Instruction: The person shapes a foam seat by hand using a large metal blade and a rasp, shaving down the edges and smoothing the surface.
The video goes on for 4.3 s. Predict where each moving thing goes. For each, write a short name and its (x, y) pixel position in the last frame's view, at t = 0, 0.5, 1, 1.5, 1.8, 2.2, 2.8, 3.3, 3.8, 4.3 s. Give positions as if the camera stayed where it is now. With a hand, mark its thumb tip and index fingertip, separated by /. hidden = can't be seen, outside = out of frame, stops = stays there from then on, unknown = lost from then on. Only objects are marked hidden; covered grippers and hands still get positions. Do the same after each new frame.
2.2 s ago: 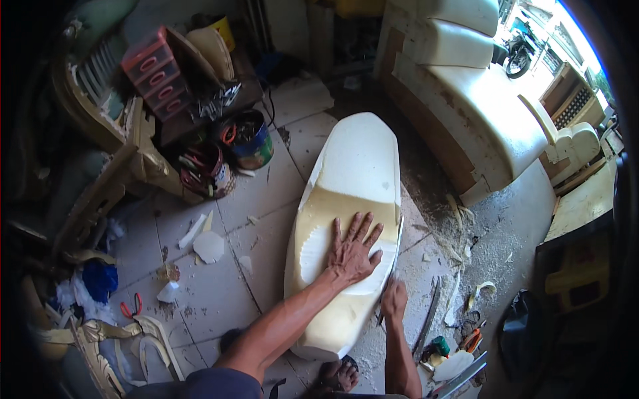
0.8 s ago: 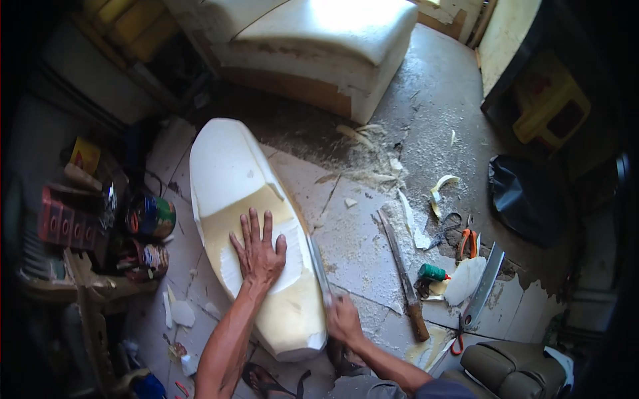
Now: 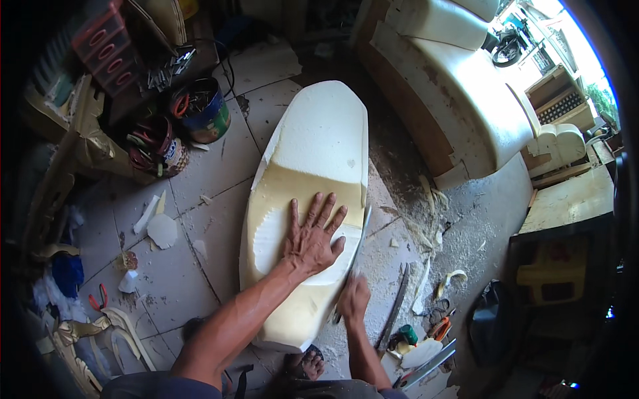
white and yellow foam seat: (308, 211) (308, 215) (308, 210) (309, 209) (308, 210) (310, 205) (306, 191) (309, 190) (307, 186) (304, 183)
long flat metal rasp: (352, 264) (359, 254) (331, 319) (352, 270) (334, 319) (335, 309) (338, 297) (329, 318) (340, 259) (342, 260)
left hand: (342, 239)/(344, 207) (343, 239)/(345, 207) (342, 237)/(343, 205) (343, 236)/(345, 204) (344, 235)/(345, 202) (344, 223)/(343, 190) (334, 180)/(330, 150) (330, 177)/(327, 148) unknown
right hand: (353, 284)/(346, 290) (356, 282)/(348, 285) (348, 295)/(346, 293) (352, 287)/(347, 292) (348, 302)/(345, 297) (343, 310)/(339, 303) (337, 318)/(335, 309) (325, 333)/(327, 317) (335, 296)/(333, 283) (338, 295)/(332, 289)

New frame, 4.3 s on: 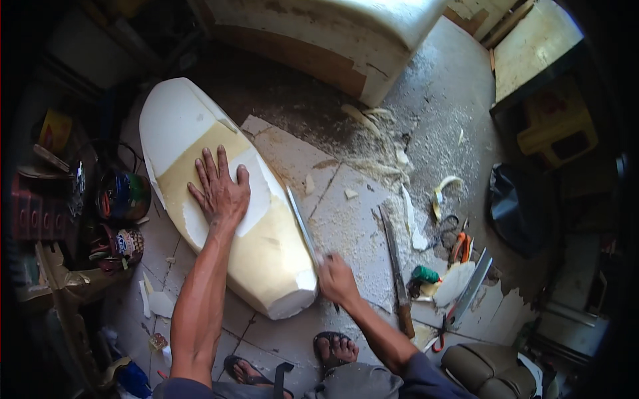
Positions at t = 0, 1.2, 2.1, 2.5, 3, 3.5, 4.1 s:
long flat metal rasp: (309, 240) (336, 292) (327, 279) (318, 267) (285, 203) (301, 248) (298, 243)
right hand: (323, 277)/(317, 272) (342, 288)/(341, 281) (333, 286)/(326, 280) (320, 277)/(315, 266) (304, 254)/(300, 241) (312, 281)/(307, 264) (311, 280)/(306, 264)

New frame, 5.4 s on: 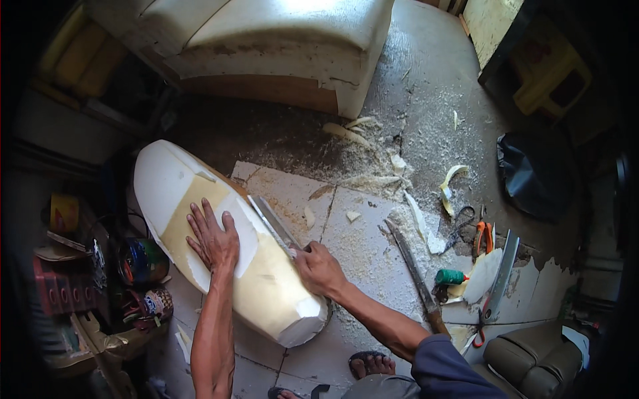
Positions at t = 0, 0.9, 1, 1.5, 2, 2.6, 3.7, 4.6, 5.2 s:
white and yellow foam seat: (227, 243) (226, 243) (226, 243) (226, 243) (267, 269) (285, 285) (275, 359) (278, 346) (276, 347)
long flat metal rasp: (282, 234) (305, 268) (335, 314) (306, 268) (413, 280) (427, 271) (274, 287) (312, 245) (307, 225)
right hand: (311, 279)/(305, 265) (319, 295)/(312, 279) (339, 321)/(329, 306) (318, 289)/(314, 277) (408, 297)/(421, 282) (406, 297)/(428, 263) (276, 304)/(277, 283) (294, 272)/(290, 262) (301, 249)/(302, 229)

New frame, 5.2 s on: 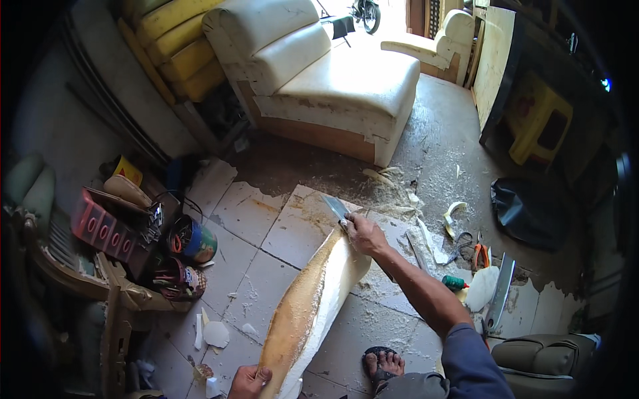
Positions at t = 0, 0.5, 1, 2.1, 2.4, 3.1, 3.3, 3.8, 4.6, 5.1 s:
white and yellow foam seat: (310, 312) (294, 323) (280, 321) (278, 324) (284, 319) (283, 315) (286, 315) (284, 312) (277, 319) (274, 314)
long flat metal rasp: (349, 222) (331, 299) (299, 319) (317, 252) (329, 240) (310, 254) (342, 227) (342, 229) (324, 233) (300, 265)
left hand: (266, 370)/(264, 383) (271, 365)/(278, 379) (260, 349)/(271, 362) outside/(236, 391) outside/(237, 396) outside/(233, 394) outside/(233, 394) stops
right hand: (343, 237)/(345, 227) (372, 312)/(336, 300) (336, 330)/(296, 322) (341, 274)/(313, 270) (344, 265)/(320, 253) (341, 261)/(319, 246) (343, 256)/(326, 240) (350, 256)/(330, 240) (337, 255)/(318, 240) (328, 260)/(308, 246)

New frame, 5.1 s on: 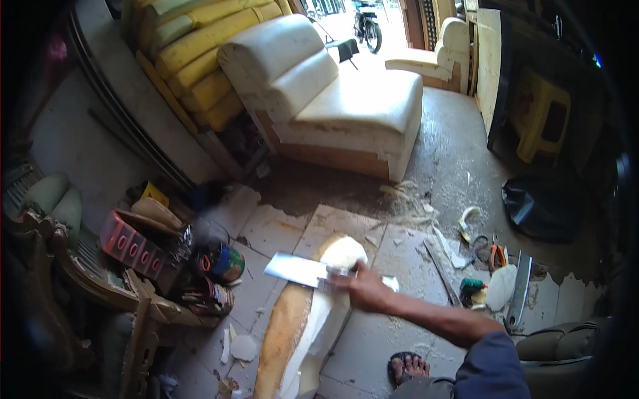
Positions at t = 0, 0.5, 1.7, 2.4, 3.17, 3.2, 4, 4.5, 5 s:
long flat metal rasp: (326, 276) (325, 278) (352, 236) (338, 245) (302, 272) (304, 270) (295, 289) (313, 319) (306, 293)
left hand: outside/(259, 398) outside outside/(262, 398) outside/(264, 395) outside/(268, 393) outside/(268, 392) (274, 392)/(275, 383) (266, 377)/(270, 374) (270, 376)/(276, 373)
right hand: (351, 271)/(332, 259) (352, 272)/(331, 263) (350, 256)/(334, 250) (352, 258)/(334, 252) (339, 299)/(309, 278) (337, 298)/(306, 281) (311, 305)/(293, 297) (315, 319)/(285, 317) (305, 302)/(285, 299)

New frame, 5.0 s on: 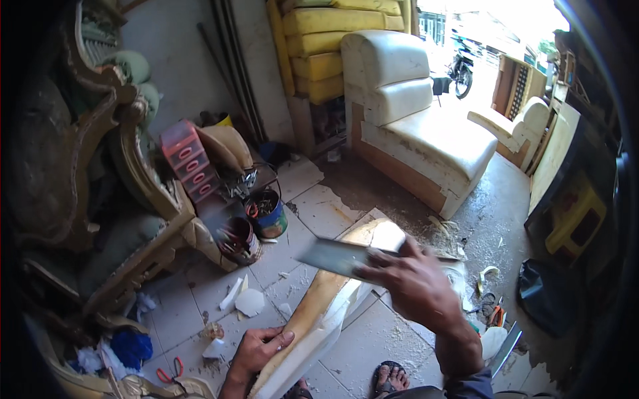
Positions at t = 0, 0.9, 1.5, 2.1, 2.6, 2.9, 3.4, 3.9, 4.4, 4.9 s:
white and yellow foam seat: (324, 304) (325, 305) (325, 305) (325, 305) (325, 305) (331, 288) (336, 285) (333, 285) (329, 283) (331, 275)
long flat metal rasp: (371, 265) (366, 301) (339, 329) (369, 246) (356, 250) (378, 231) (384, 230) (362, 242) (346, 254) (383, 230)
left hand: (293, 333)/(293, 333) (241, 316)/(256, 318) (223, 311)/(247, 318) (219, 313)/(243, 318) (226, 318)/(245, 322) (264, 342)/(268, 329) (268, 344)/(269, 340) (265, 341)/(268, 339) (257, 342)/(262, 344) (254, 338)/(257, 338)
right hand: (369, 272)/(348, 265) (368, 309)/(342, 298) (363, 335)/(334, 324) (382, 276)/(351, 274) (382, 259)/(357, 251) (385, 247)/(363, 238) (390, 249)/(369, 240) (387, 249)/(370, 236) (379, 248)/(372, 232) (388, 244)/(382, 236)

